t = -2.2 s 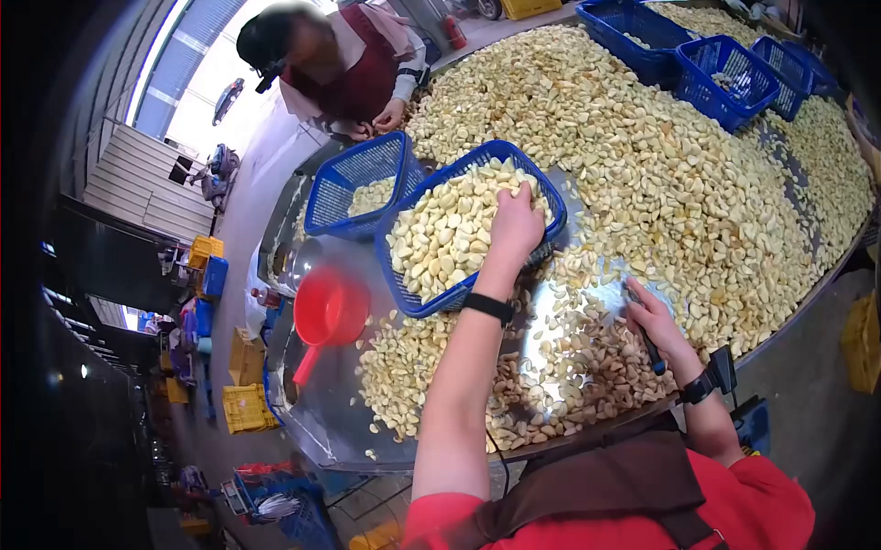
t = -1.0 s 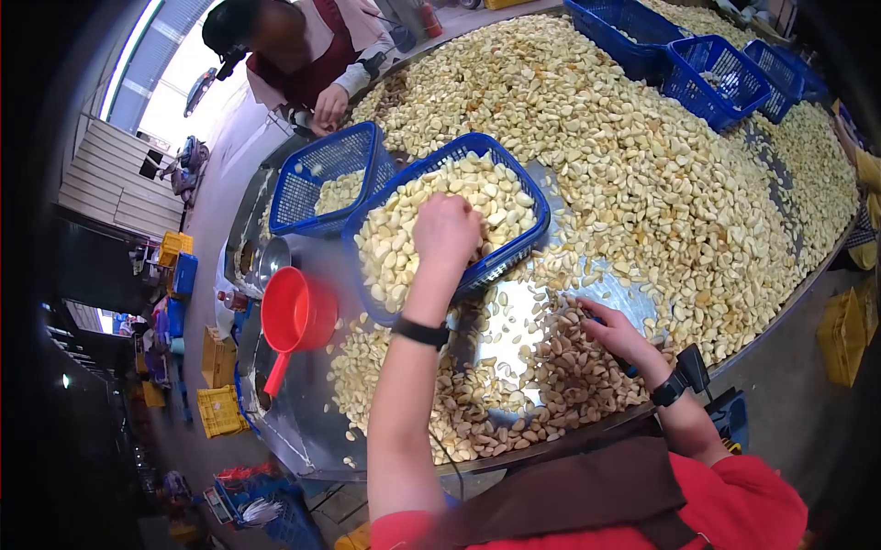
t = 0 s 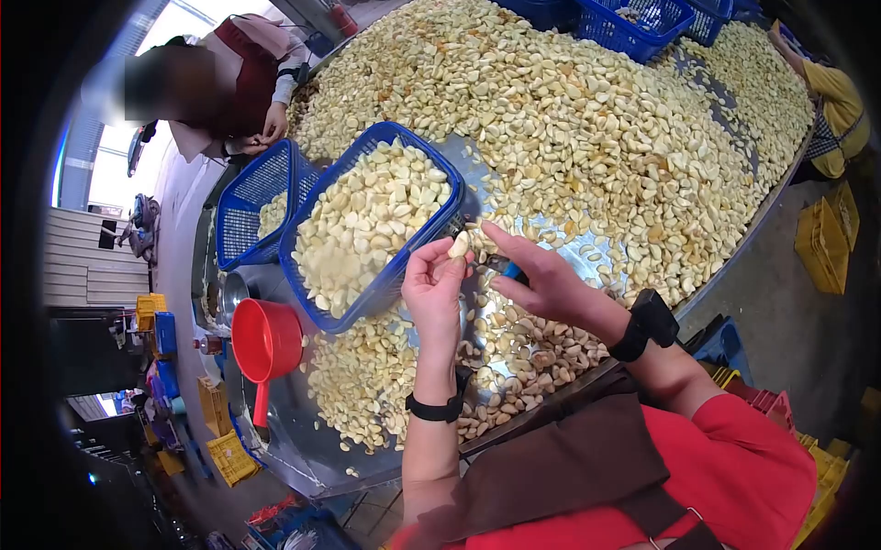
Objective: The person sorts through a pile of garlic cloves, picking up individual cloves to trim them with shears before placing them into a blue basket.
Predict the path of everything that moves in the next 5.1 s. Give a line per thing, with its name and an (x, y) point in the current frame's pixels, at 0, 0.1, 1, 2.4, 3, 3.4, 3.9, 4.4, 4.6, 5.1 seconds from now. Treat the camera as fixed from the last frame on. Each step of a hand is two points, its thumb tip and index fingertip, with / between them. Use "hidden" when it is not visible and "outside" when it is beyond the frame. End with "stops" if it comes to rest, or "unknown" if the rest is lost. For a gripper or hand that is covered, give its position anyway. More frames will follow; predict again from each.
blue and black shears: (507, 268) (504, 277) (623, 250) (556, 313) (584, 330) (634, 284) (613, 270) (626, 269) (589, 280) (561, 311)
peeled garlic clove: hidden hidden hidden hidden hidden hidden (569, 284) (524, 294) (521, 288) (537, 296)
left hand: (458, 254)/(448, 240) (462, 265)/(450, 249) (491, 306)/(483, 304) (528, 301)/(526, 289) (522, 297)/(524, 286) (568, 282)/(564, 274) (564, 287)/(563, 277) (522, 302)/(524, 283) (523, 295)/(519, 277) (533, 302)/(529, 286)
right hand: (496, 282)/(489, 224) (490, 291)/(483, 228) (618, 253)/(620, 230) (546, 325)/(546, 281) (569, 293)/(562, 259) (621, 252)/(618, 222) (598, 262)/(596, 242) (611, 263)/(611, 243) (577, 289)/(577, 257) (553, 325)/(543, 278)

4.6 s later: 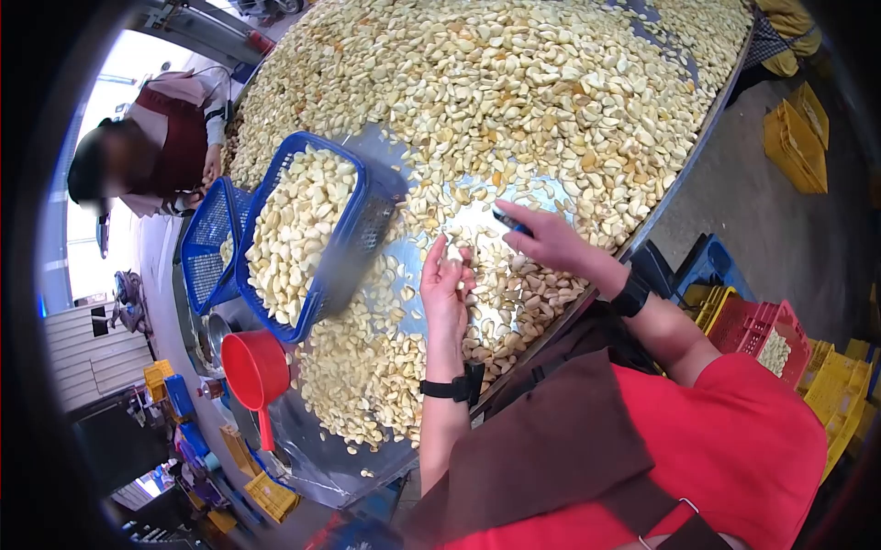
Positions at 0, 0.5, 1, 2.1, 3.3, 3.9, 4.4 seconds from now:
blue and black shears: (518, 227) (493, 266) (525, 276) (534, 260) (538, 209) (480, 251) (479, 252)
peeled garlic clove: (453, 253) (465, 257) (465, 254) (470, 259) hidden hidden hidden
left hand: (455, 260)/(449, 242) (460, 264)/(455, 248) (469, 266)/(458, 251) (475, 270)/(455, 246) (460, 260)/(460, 246) (446, 245)/(444, 234) (450, 247)/(452, 233)
right hand: (506, 239)/(501, 207) (487, 282)/(466, 237) (489, 249)/(475, 226) (508, 228)/(497, 211) (519, 212)/(520, 190) (470, 262)/(460, 218) (471, 261)/(459, 219)

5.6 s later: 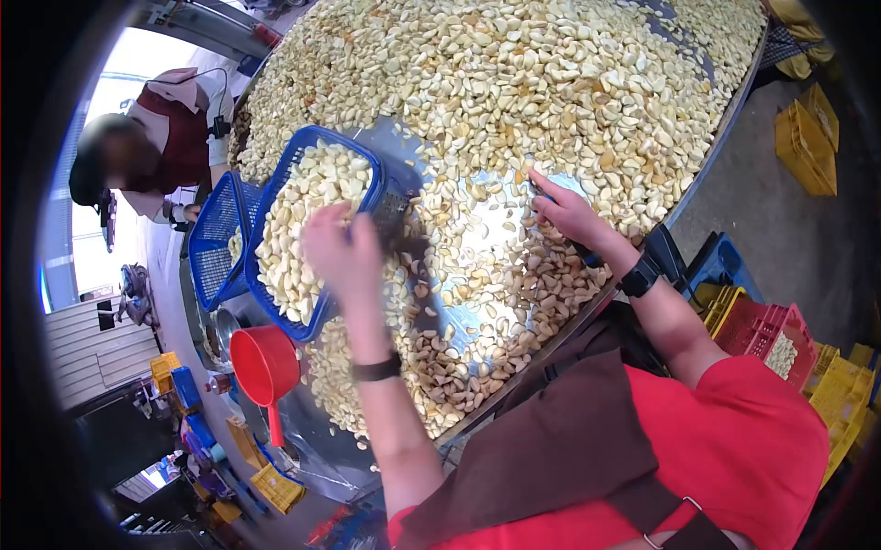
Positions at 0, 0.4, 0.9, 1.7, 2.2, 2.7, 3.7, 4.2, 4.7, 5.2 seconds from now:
blue and black shears: (551, 203) (531, 227) (512, 208) (482, 254) (481, 254) (509, 261) (522, 193) (538, 165) (509, 219) (543, 179)
left hand: (359, 216)/(349, 205) (483, 237)/(478, 229) (446, 246)/(447, 232) (449, 250)/(447, 239) (450, 252)/(446, 242) (444, 253)/(440, 243) (432, 243)/(432, 240) (428, 246)/(419, 238) (417, 250)/(413, 230) (501, 234)/(494, 226)
right hand: (533, 199)/(527, 173) (531, 238)/(539, 225) (503, 217)/(502, 194) (472, 270)/(462, 223) (474, 267)/(459, 223) (484, 229)/(468, 233) (517, 203)/(519, 190) (529, 168)/(536, 152) (499, 229)/(493, 205) (534, 184)/(538, 167)

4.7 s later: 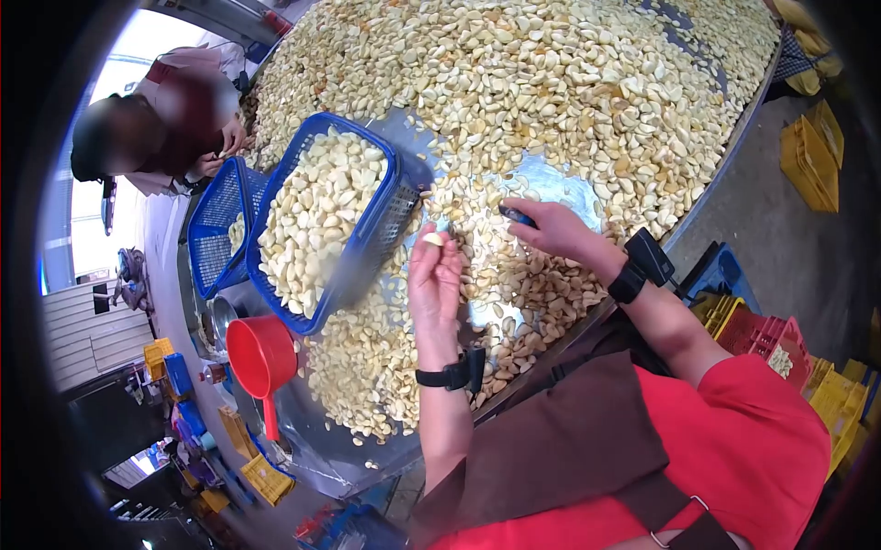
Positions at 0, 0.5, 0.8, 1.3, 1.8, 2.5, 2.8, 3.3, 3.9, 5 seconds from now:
blue and black shears: (523, 219) (558, 181) (533, 175) (547, 205) (568, 202) (555, 169) (534, 211) (503, 238) (543, 251) (503, 222)
peeled garlic clove: hidden hidden (496, 222) (445, 228) hidden hidden hidden hidden hidden hidden
peeled garlic clove: hidden hidden hidden hidden hidden (497, 212) (475, 222) (474, 224) (457, 221) hidden
left hand: (430, 246)/(426, 225) (513, 233)/(506, 225) (503, 225)/(494, 212) (448, 238)/(437, 217) (392, 209)/(398, 196) (497, 215)/(493, 205) (474, 227)/(478, 209) (474, 230)/(468, 223) (452, 227)/(451, 219) (456, 218)/(449, 204)
right hand: (513, 229)/(508, 204) (550, 185)/(554, 168) (527, 184)/(529, 161) (533, 214)/(528, 191) (555, 208)/(553, 184) (551, 172)/(568, 147) (522, 218)/(521, 193) (493, 251)/(490, 205) (516, 213)/(513, 187) (495, 229)/(492, 191)

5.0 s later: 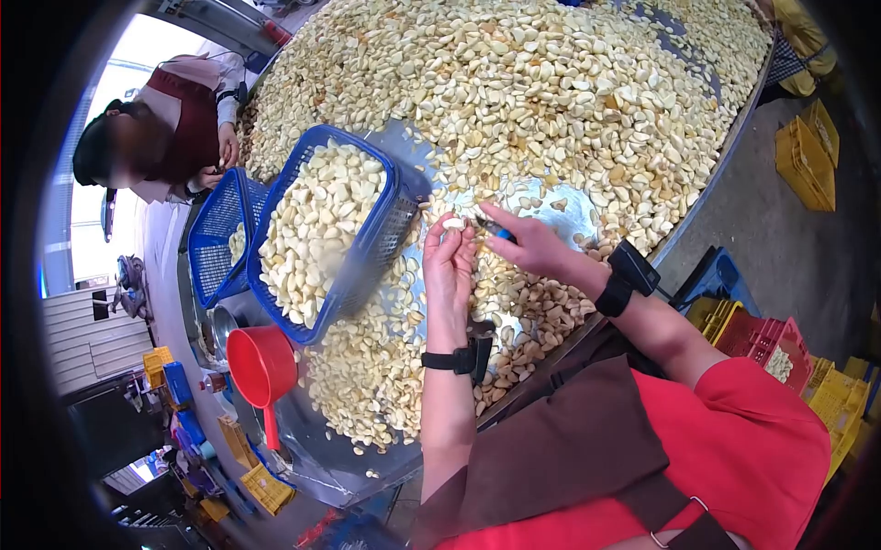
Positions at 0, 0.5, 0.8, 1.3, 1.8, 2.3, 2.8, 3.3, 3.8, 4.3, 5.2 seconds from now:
blue and black shears: (500, 232) (523, 249) (530, 214) (487, 255) (542, 243) (521, 233) (557, 191) (558, 210) (484, 250) (488, 248) (607, 209)
peeled garlic clove: (453, 224) (453, 233) (446, 240) (456, 243) (404, 240) hidden hidden hidden hidden hidden hidden
peeled garlic clove: hidden hidden hidden hidden hidden hidden (452, 233) (379, 234) (454, 234) (457, 240) hidden
left hand: (454, 229)/(447, 215) (448, 239)/(445, 226) (430, 241)/(448, 233) (445, 243)/(453, 242) (392, 244)/(409, 225) (450, 211)/(449, 203) (452, 237)/(449, 221) (375, 242)/(373, 217) (445, 240)/(444, 225) (448, 241)/(447, 232) (565, 333)/(562, 331)
right hand: (492, 239)/(489, 202) (499, 218)/(488, 205) (526, 225)/(517, 193) (479, 269)/(465, 216) (516, 206)/(508, 186) (513, 244)/(503, 214) (550, 201)/(558, 181) (550, 217)/(548, 195) (477, 268)/(458, 219) (478, 263)/(457, 223) (589, 202)/(579, 169)

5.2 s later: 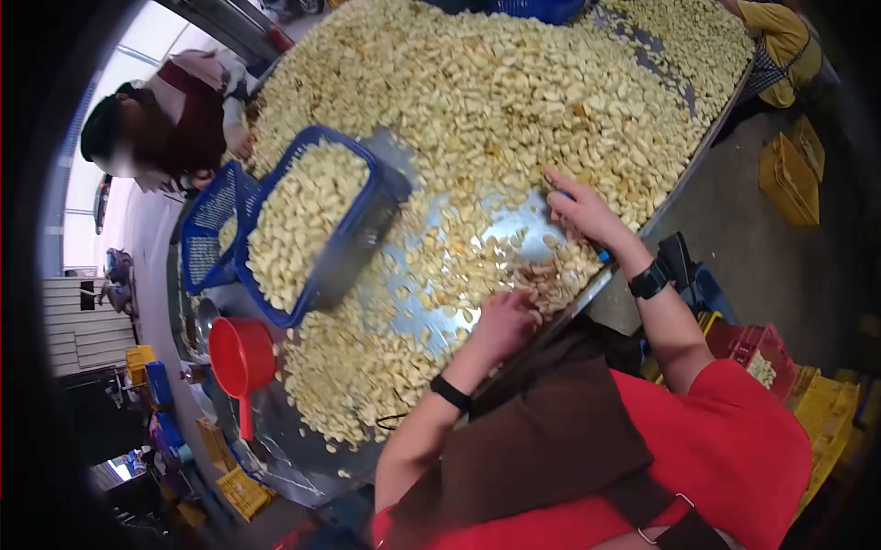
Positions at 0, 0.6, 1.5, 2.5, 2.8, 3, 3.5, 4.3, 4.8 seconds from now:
blue and black shears: (571, 206) (565, 220) (488, 278) (517, 242) (497, 255) (486, 285) (478, 289) (542, 223) (556, 228)
peeled garlic clove: hidden hidden hidden (486, 302) (459, 289) (452, 282) (455, 275) hidden hidden
left hand: (532, 327)/(529, 325) (483, 275)/(490, 267) (466, 274)/(458, 266) (489, 308)/(481, 301) (459, 299)/(450, 285) (450, 293)/(443, 278) (461, 290)/(448, 267) (382, 229)/(382, 217) (480, 269)/(483, 264)
right hand: (554, 199)/(546, 170) (563, 228)/(573, 223) (478, 290)/(469, 259) (520, 253)/(516, 237) (487, 265)/(481, 238) (480, 298)/(467, 262) (470, 301)/(460, 259) (529, 229)/(523, 199) (560, 241)/(561, 222)

